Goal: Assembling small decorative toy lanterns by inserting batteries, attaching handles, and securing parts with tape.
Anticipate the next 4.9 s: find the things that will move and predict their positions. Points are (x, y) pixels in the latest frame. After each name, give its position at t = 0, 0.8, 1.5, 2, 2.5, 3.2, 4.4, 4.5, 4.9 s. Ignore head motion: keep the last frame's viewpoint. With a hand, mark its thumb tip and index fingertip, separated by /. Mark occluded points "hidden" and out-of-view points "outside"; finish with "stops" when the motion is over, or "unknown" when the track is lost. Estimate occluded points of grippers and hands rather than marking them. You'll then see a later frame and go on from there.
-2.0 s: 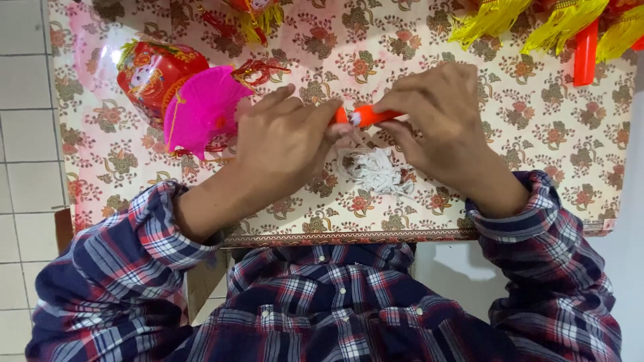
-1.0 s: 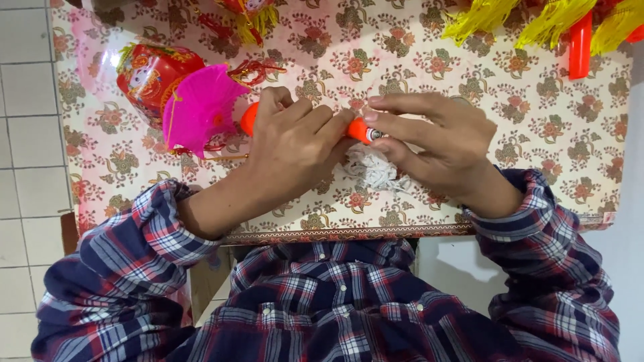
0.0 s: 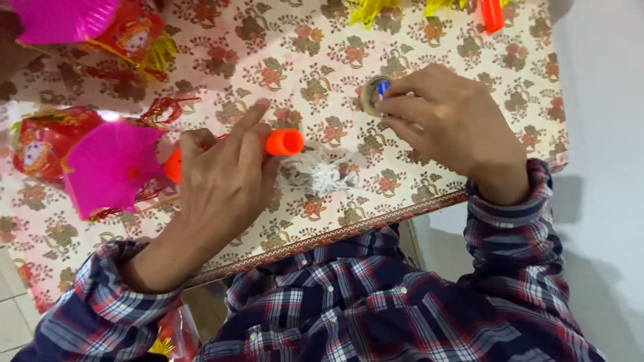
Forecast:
orange handle tube: (267, 144) (287, 152) (258, 143) (266, 151) (282, 161) (294, 129) (297, 142) (297, 141) (286, 139)
blue and white battery: hidden hidden (414, 92) (389, 96) stops
left hand: (277, 140)/(263, 134) (285, 137)/(297, 132) (274, 155)/(251, 128) (278, 158)/(258, 136) (285, 152)/(265, 154) (236, 145)/(237, 122) (239, 151)/(254, 136) (254, 146)/(254, 133) (240, 143)/(251, 132)
right hand: (384, 122)/(381, 106) (338, 156)/(322, 143) (406, 100)/(416, 88) (392, 113)/(387, 106) (294, 188)/(266, 152) (278, 148)/(273, 116) (286, 148)/(287, 131) (284, 165)/(285, 126) (283, 143)/(270, 113)

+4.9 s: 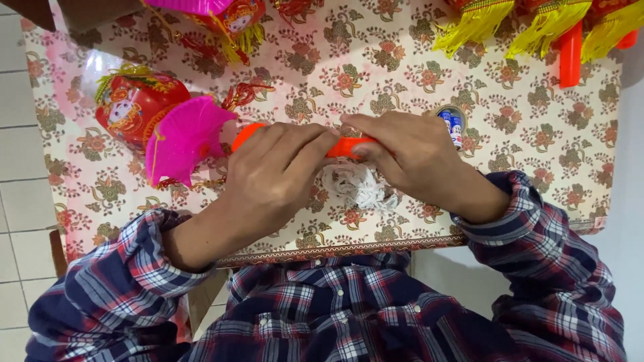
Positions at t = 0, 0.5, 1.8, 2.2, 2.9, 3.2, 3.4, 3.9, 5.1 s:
red lantern with pink canopy: (156, 118) (156, 118) (156, 118) (156, 118) (156, 118) (156, 118) (156, 118) (183, 149) (301, 132)
orange handle tube: (360, 148) (351, 147) (360, 153) (362, 156) (360, 171) (361, 160) (368, 161) (366, 137) (372, 150)
white stringy rag: (362, 187) (362, 187) (362, 187) (362, 187) (362, 187) (362, 187) (362, 187) (362, 187) (370, 144)
left hand: (316, 141)/(331, 133) (332, 143)/(327, 127) (325, 138)/(329, 123) (329, 142)/(331, 128) (318, 163)/(342, 153) (22, 185)/(62, 97) (150, 184)/(127, 90) (182, 175)/(154, 101) (268, 136)/(287, 81)
right hand: (356, 150)/(348, 118) (351, 148)/(346, 121) (341, 154)/(359, 127) (340, 169)/(347, 124) (356, 142)/(350, 151) (365, 127)/(350, 118) (355, 135)/(350, 109) (361, 122)/(366, 103) (358, 171)/(368, 149)

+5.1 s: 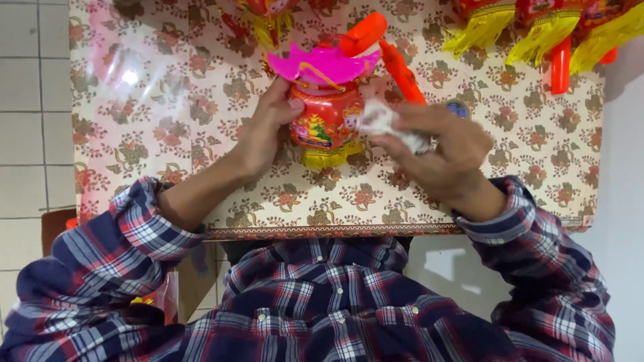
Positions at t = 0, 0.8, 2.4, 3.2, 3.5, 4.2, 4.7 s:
red lantern with pink canopy: (326, 106) (315, 115) (306, 127) (326, 98) (340, 113) (351, 111) (335, 105)
white stringy rag: (387, 123) (337, 131) (316, 174) (357, 118) (381, 99) (389, 103) (358, 131)
left hand: (299, 103)/(316, 61) (297, 117)/(323, 79) (261, 95)/(287, 95) (296, 92)/(338, 91) (325, 127)/(348, 92) (325, 126)/(349, 91) (304, 91)/(338, 99)
right hand: (376, 144)/(387, 125) (343, 130)/(349, 114) (342, 197)/(329, 188) (362, 153)/(352, 140) (391, 99)/(395, 82) (396, 101)/(407, 84) (363, 150)/(375, 140)

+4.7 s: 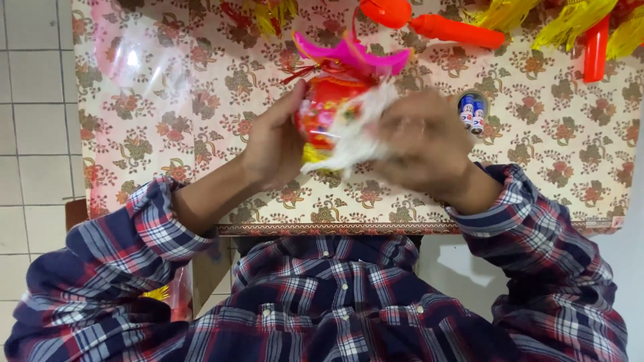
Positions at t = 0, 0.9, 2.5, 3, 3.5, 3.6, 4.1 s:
red lantern with pink canopy: (337, 101) (292, 101) outside outside outside outside outside
orange handle tube: (469, 34) (469, 34) outside outside outside hidden hidden
white stringy rag: (360, 129) (347, 136) hidden hidden hidden hidden (332, 150)
left hand: (304, 86)/(341, 94) (252, 62)/(302, 78) outside unknown
right hand: (365, 149)/(377, 139) (365, 134)/(356, 129) outside outside outside outside (316, 13)/outside

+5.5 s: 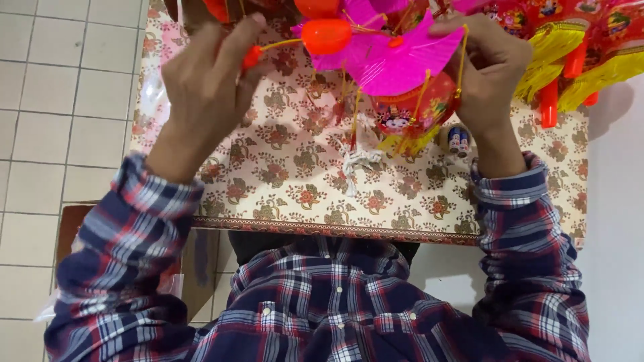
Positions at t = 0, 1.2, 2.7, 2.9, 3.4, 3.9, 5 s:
red lantern with pink canopy: (408, 85) (238, 163) (196, 149) (136, 118) (226, 124) stops
orange handle tube: (241, 60) (0, 57) (316, 88) (333, 113) (379, 135) (393, 127) (388, 133)
red lantern with pink canopy: hidden (303, 70) (303, 34) (310, 31) (324, 64) stops
left hand: (270, 60)/(256, 25) (75, 108)/(123, 73) (242, 121)/(230, 83) (294, 102)/(276, 91) (341, 132)/(345, 122) (372, 122)/(363, 111) (360, 116)/(362, 112)
right hand: (443, 43)/(432, 33) (293, 147)/(276, 130) (290, 65)/(295, 44) (285, 71)/(288, 24) (390, 119)/(378, 111) (388, 140)/(391, 120) (375, 144)/(384, 125)

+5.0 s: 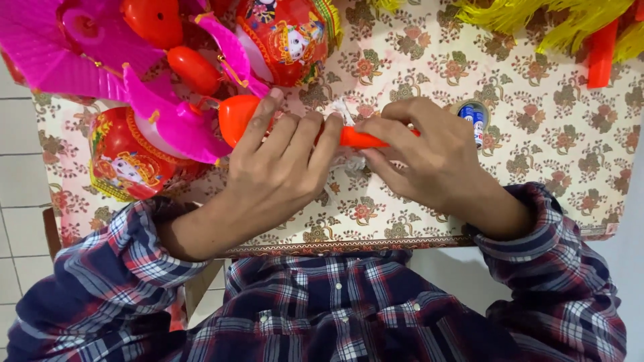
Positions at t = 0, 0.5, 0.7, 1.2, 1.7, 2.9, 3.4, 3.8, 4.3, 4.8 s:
blue and white battery: (467, 118) (467, 118) (467, 118) hidden hidden (462, 132) (464, 164) (421, 186) (402, 186) (390, 181)
blue and white battery: (478, 127) (478, 127) (478, 127) (478, 127) hidden (466, 111) (458, 180) (416, 200) (405, 199) (434, 193)
orange handle tube: (372, 138) (384, 134) (377, 137) (383, 134) (411, 115) (347, 187) (365, 179) (362, 170) (366, 178) (367, 177)
left hand: (328, 124)/(332, 114) (343, 127)/(335, 113) (343, 122)/(335, 117) (330, 125)/(327, 121) (315, 107)/(309, 113) (357, 205)/(354, 185) (358, 195)/(374, 171) (358, 190)/(372, 163) stops
right hand: (358, 146)/(367, 124) (364, 143)/(368, 119) (358, 141)/(369, 127) (368, 129)/(374, 130) (389, 113)/(386, 116) (449, 145)/(465, 125) (509, 184)/(513, 179) (436, 204)/(450, 199) (402, 201)/(414, 191) (445, 205)/(476, 207)

